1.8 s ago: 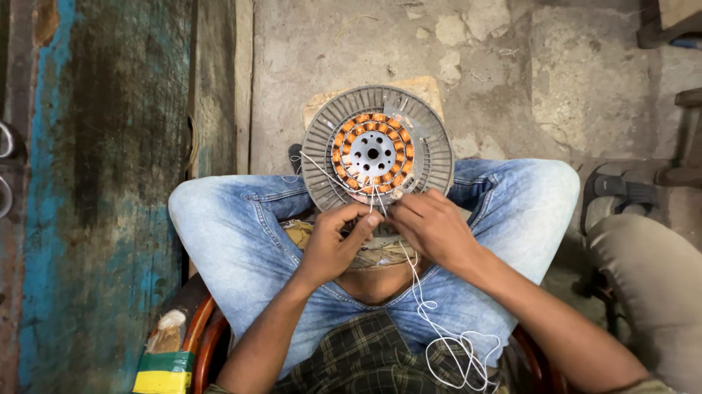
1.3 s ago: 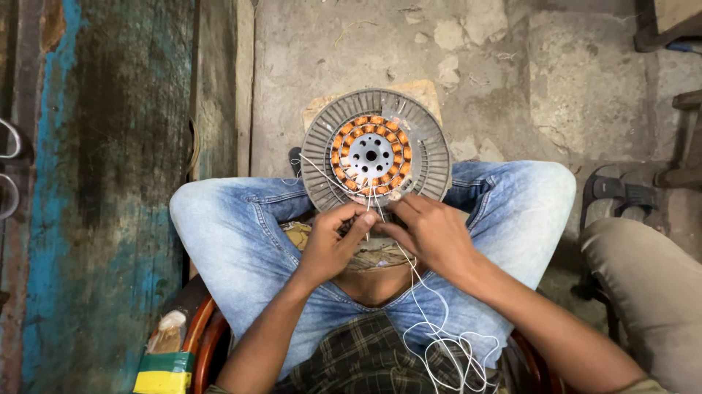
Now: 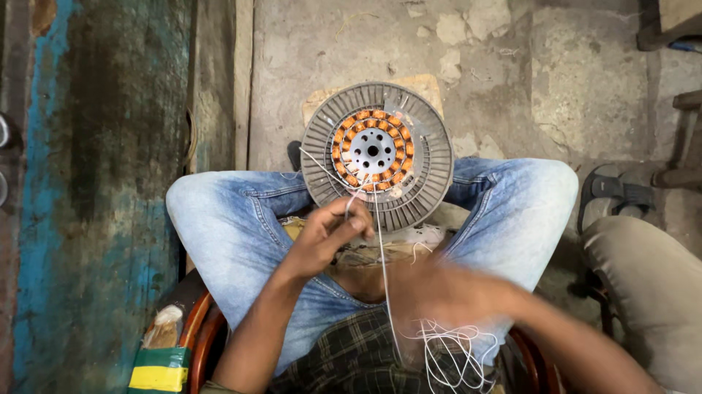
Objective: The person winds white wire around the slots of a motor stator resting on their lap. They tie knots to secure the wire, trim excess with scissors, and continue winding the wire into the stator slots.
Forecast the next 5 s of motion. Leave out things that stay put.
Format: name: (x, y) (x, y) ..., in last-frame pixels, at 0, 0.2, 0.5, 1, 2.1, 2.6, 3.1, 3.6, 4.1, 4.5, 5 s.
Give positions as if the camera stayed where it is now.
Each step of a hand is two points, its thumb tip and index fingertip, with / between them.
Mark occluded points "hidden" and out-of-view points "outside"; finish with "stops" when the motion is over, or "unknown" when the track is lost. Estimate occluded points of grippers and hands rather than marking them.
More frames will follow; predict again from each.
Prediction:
long white wire: (428, 331) (432, 329) (429, 322) (433, 326) (424, 308) (440, 322) (435, 318) (433, 320) (428, 314) (435, 318) (436, 317)
left hand: (358, 218)/(364, 226) (350, 209)/(360, 219) (352, 211)/(364, 227) (364, 220)/(371, 232) (335, 219)/(338, 223) (362, 226)/(365, 233) (368, 229)/(371, 232) (367, 229)/(369, 230) (366, 231)/(367, 232) (366, 232)/(368, 233) (370, 240)/(370, 237)
right hand: (411, 289)/(401, 290) (416, 288)/(419, 280) (387, 228)/(391, 227) (388, 218)/(395, 207) (399, 300)/(387, 302) (385, 232)/(385, 226) (388, 214)/(396, 205) (398, 261)/(397, 255) (424, 364)/(414, 356) (391, 254)/(382, 249) (383, 214)/(392, 208)

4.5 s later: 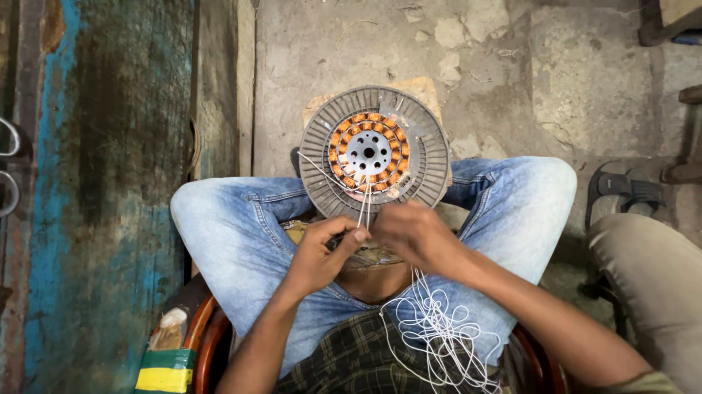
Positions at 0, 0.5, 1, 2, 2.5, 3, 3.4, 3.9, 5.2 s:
long white wire: (432, 317) (433, 317) (433, 313) (431, 319) (404, 290) (430, 314) stops
left hand: (363, 233)/(365, 234) (367, 241)/(367, 238) (342, 247)/(341, 250) (358, 257)/(357, 251) (351, 252)/(357, 243) (338, 224)/(352, 221) (357, 213)/(365, 207) (351, 153)/(348, 132) (371, 197)/(370, 172)
right hand: (387, 254)/(378, 249) (380, 215)/(389, 209) (391, 200)/(394, 196) (386, 224)/(397, 218) (409, 370)/(412, 358) (383, 212)/(369, 195) (383, 217)/(369, 196) (378, 186)/(375, 180) (371, 149)/(379, 144)

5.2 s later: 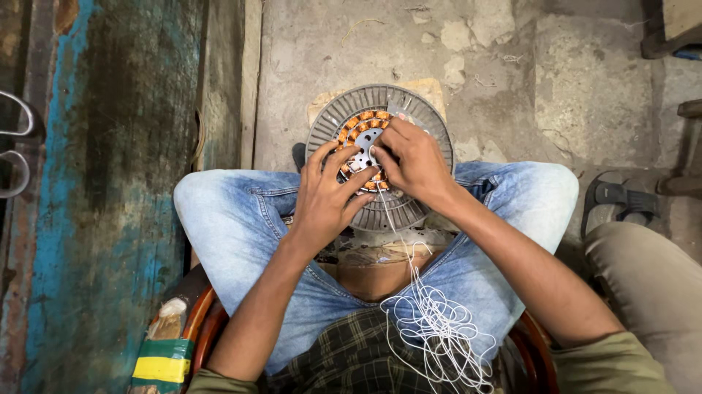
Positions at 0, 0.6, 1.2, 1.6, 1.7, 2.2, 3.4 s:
long white wire: (432, 315) (434, 318) (429, 315) (446, 313) (447, 307) (429, 307) (400, 264)
left hand: (372, 198)/(373, 173) (371, 197)/(372, 173) (370, 196)/(369, 172) (367, 198)/(375, 173) (369, 199)/(377, 175) (370, 195)/(378, 179) (391, 241)/(389, 231)
right hand: (375, 150)/(383, 146) (375, 234)/(380, 232) (377, 215)/(385, 206) (376, 224)/(377, 217) (367, 226)/(368, 221) (375, 216)/(369, 230) (441, 193)/(438, 196)

